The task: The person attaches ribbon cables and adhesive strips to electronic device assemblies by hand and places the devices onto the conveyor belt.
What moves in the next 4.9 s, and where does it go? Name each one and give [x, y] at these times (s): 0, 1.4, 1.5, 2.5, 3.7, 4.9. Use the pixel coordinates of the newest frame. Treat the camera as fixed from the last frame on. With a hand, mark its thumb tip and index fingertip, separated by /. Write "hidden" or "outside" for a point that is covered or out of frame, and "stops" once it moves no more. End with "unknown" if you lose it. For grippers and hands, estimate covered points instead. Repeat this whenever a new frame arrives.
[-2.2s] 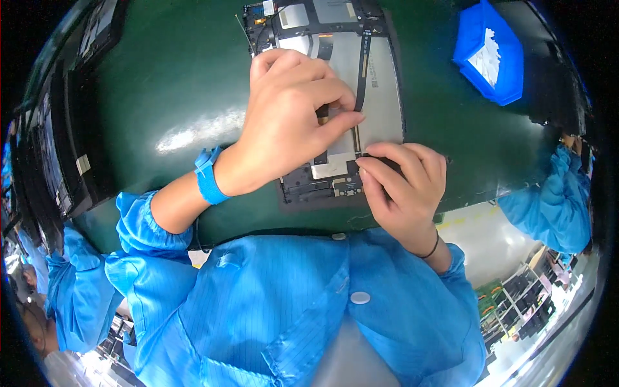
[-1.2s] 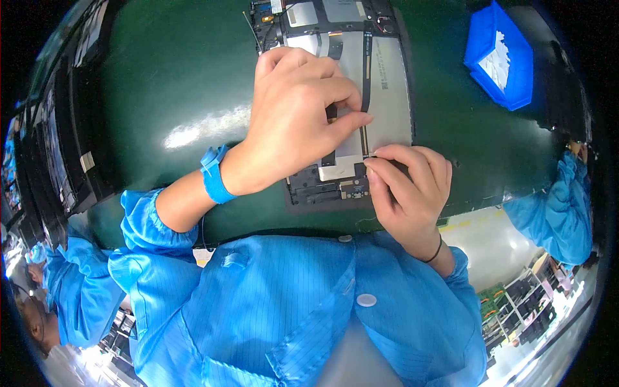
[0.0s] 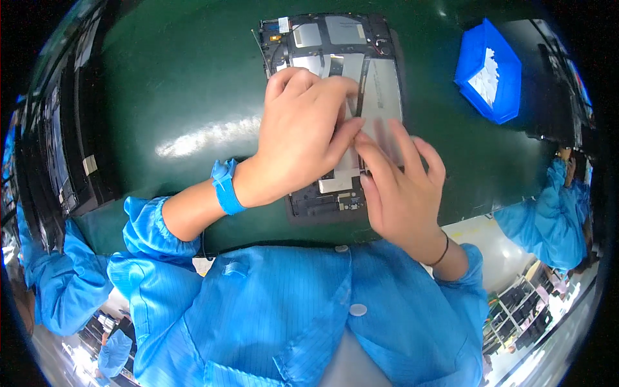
black and silver tablet assembly: [339, 111] [339, 111] [339, 111] outside hidden hidden
left hand: [351, 122]/[354, 99] [344, 151]/[340, 100] [330, 142]/[309, 85] [285, 57]/[250, 30] [307, 49]/[306, 8] [325, 66]/[346, 48]
right hand: [368, 183]/[364, 146] [394, 139]/[407, 101] [394, 138]/[407, 99] outside [300, 61]/[291, 43] [316, 94]/[312, 81]

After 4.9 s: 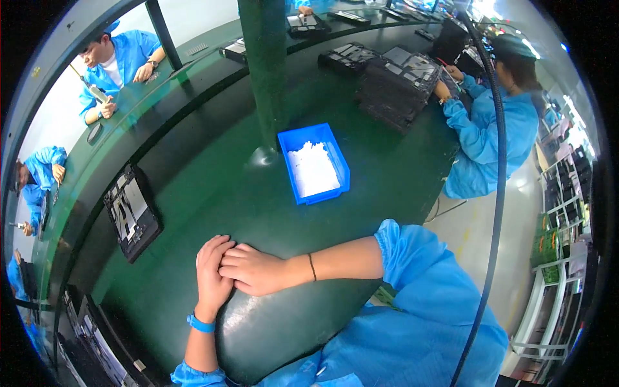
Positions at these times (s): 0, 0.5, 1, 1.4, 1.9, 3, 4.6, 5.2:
right hand: [236, 283]/[228, 278] [239, 277]/[230, 272] [239, 272]/[231, 267] [240, 268]/[232, 264] [240, 267]/[233, 263] [243, 264]/[232, 258] stops

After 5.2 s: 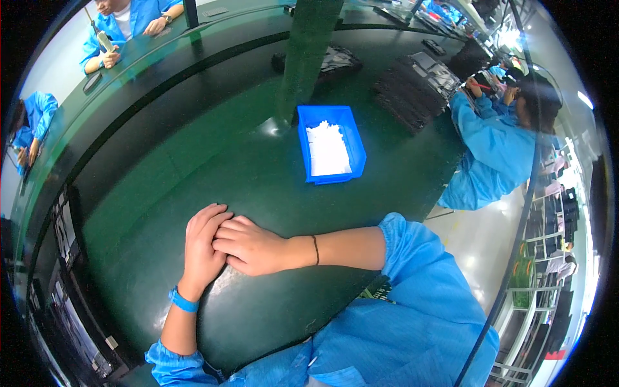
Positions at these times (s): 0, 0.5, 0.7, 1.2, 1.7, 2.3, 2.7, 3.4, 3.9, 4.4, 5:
black and silver tablet assembly: [331, 61] [331, 61] [331, 61] [331, 61] [322, 65] [308, 65] [238, 85] [212, 276] [256, 291] stops
wide black ribbon cable with gold patches: hidden hidden hidden hidden hidden hidden hidden [258, 297] [258, 297] [258, 297] [284, 340]
left hand: [224, 235]/[228, 215] [221, 246]/[234, 215] [226, 182]/[234, 165] [265, 87]/[263, 96] [276, 76]/[267, 85] [262, 72]/[260, 72] [215, 94]/[207, 88] [140, 241]/[149, 205] [170, 226]/[163, 210] [250, 304]/[236, 289] [275, 340]/[280, 337]
right hand: [228, 258]/[218, 251] [226, 256]/[213, 244] [228, 257]/[215, 248] [219, 263]/[207, 253] [223, 284]/[200, 245] [220, 283]/[198, 251] [226, 261]/[213, 255] [273, 197]/[259, 196] [296, 255]/[288, 212] [306, 268]/[291, 234] [298, 316]/[284, 312]

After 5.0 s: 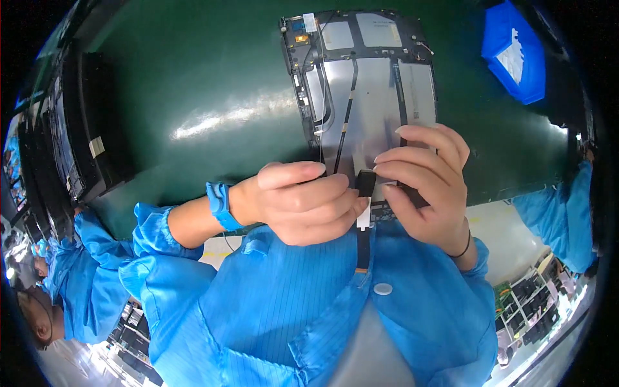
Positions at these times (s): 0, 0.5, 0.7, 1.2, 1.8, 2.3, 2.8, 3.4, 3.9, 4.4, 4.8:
wide black ribbon cable with gold patches: [364, 208] [365, 232] [360, 241] [376, 128] [373, 126] [377, 126] [367, 124] [358, 132] stops
narrow black ribbon cable: [402, 111] [402, 111] [402, 111] [402, 111] [402, 111] [402, 111] [402, 111] [410, 177] [389, 231] [402, 225] [393, 129]
left hand: [342, 200]/[354, 199] [346, 216]/[355, 212] [340, 226]/[350, 223] [366, 131]/[360, 122] [362, 130]/[355, 120] [364, 132]/[368, 106] [351, 117]/[355, 62] [390, 176]/[398, 167] [362, 211]/[374, 201] [380, 200]/[391, 198] [376, 136]/[376, 131]
right hand: [390, 183]/[383, 168] [427, 126]/[435, 119] [390, 165]/[393, 154] [541, 78]/[546, 72] [531, 79]/[534, 66] [389, 203]/[379, 185] [393, 171]/[379, 148] [397, 175]/[399, 163] [393, 191]/[393, 182] [531, 86]/[532, 74] [461, 129]/[460, 114]

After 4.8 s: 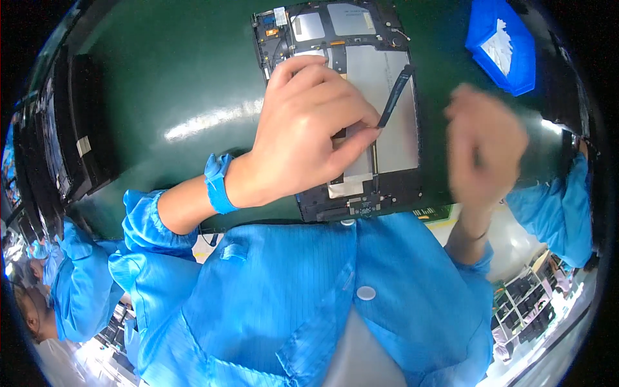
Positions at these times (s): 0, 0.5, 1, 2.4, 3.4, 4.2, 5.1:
black and silver tablet assembly: [346, 102] [346, 102] [346, 102] [346, 102] [351, 94] outside outside
narrow black ribbon cable: [381, 124] [385, 127] [379, 124] [381, 119] [372, 104] hidden hidden
left hand: [364, 131]/[363, 125] [370, 130]/[370, 122] [363, 127]/[358, 119] [368, 122]/[376, 79] [306, 184]/[282, 115] outside outside
right hand: [453, 125]/[452, 109] [390, 196]/[387, 183] [387, 194]/[383, 183] [389, 198]/[385, 179] [412, 142]/[430, 85] [378, 79]/[374, 36] [372, 93]/[359, 71]

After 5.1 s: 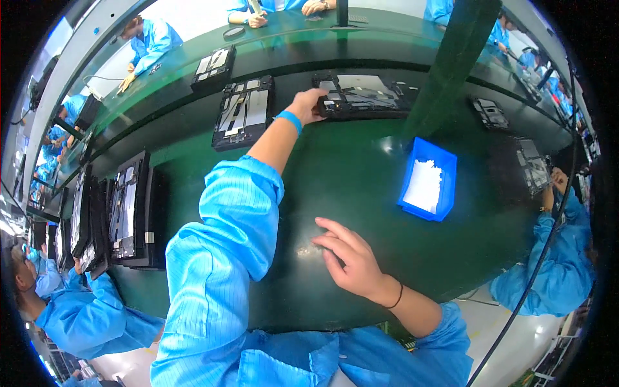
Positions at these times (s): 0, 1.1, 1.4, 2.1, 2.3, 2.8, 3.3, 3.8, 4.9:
black and silver tablet assembly: [366, 96] [318, 250] [313, 254] stops
wide black ribbon cable with gold patches: hidden [308, 260] [308, 260] [308, 312] [309, 316] [316, 256] [313, 256] [313, 258] [311, 251]
left hand: [329, 95]/[326, 99] [305, 188]/[315, 177] [308, 237]/[297, 230] [299, 310]/[308, 308] [297, 315]/[306, 315] [314, 256]/[311, 251] [312, 258]/[310, 250] [307, 250]/[305, 223] [320, 303]/[332, 301]
right hand: [327, 253]/[317, 242] [358, 252]/[346, 250] [352, 267]/[342, 262] [323, 296]/[323, 288] [322, 289]/[325, 285] [433, 183]/[433, 172] [328, 322]/[322, 303] [335, 295]/[318, 280] [344, 301]/[338, 293]

